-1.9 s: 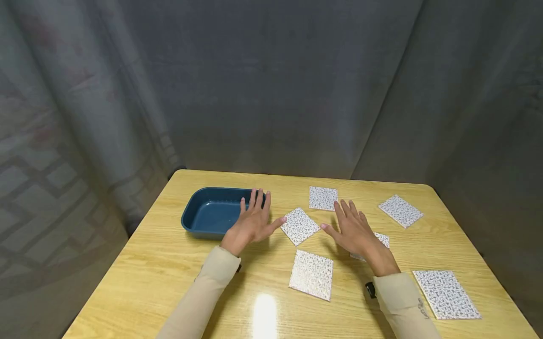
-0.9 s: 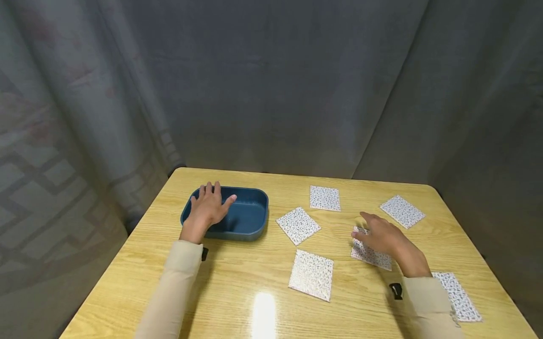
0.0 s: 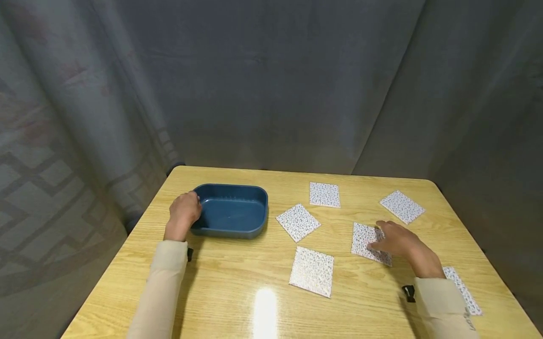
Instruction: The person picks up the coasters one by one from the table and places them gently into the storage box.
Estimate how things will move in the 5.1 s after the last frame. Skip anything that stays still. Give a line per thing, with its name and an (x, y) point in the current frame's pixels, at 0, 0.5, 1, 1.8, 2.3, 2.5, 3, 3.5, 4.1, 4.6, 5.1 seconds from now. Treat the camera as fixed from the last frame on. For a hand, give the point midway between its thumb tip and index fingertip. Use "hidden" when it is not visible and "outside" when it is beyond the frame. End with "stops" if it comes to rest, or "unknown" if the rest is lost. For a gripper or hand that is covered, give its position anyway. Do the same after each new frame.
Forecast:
right hand: (379, 236) (378, 239) (376, 242) (372, 241) (372, 242) (372, 241) (374, 239) (381, 235) (388, 233) (387, 228) (386, 225)

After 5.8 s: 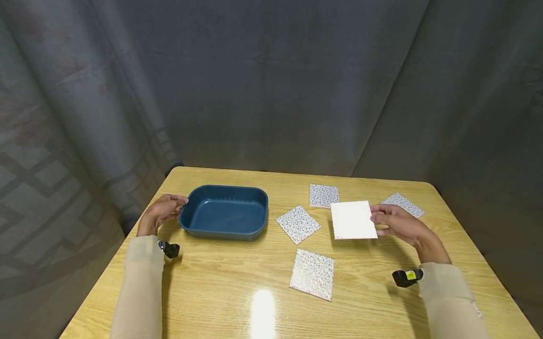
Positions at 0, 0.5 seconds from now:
white speckled square coaster: (354, 220) (341, 211)
right hand: (376, 215) (365, 207)

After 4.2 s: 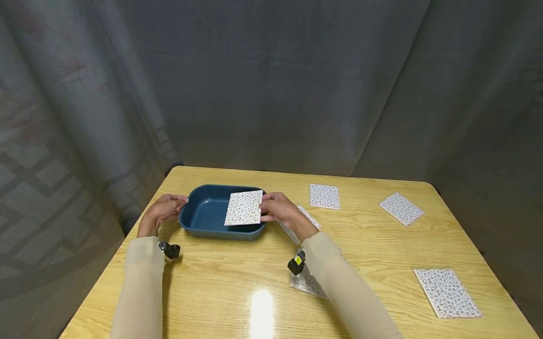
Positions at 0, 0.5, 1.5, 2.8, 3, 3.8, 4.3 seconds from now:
white speckled square coaster: (243, 208) (236, 208) (231, 214) stops
right hand: (261, 204) (252, 204) (244, 212) (278, 193) (291, 205) (299, 228) (303, 223)

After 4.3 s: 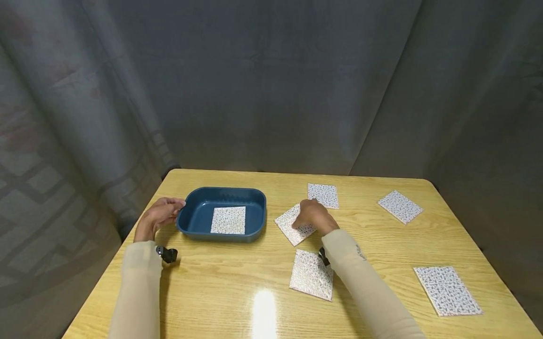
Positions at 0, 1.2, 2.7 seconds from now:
white speckled square coaster: (296, 224) (294, 217) (272, 191)
right hand: (302, 223) (304, 205) (292, 186)

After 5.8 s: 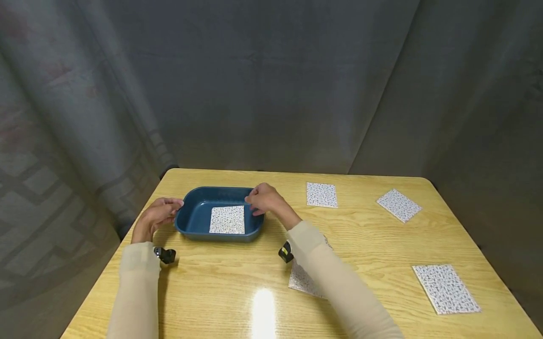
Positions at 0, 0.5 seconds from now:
right hand: (250, 204) (297, 185)

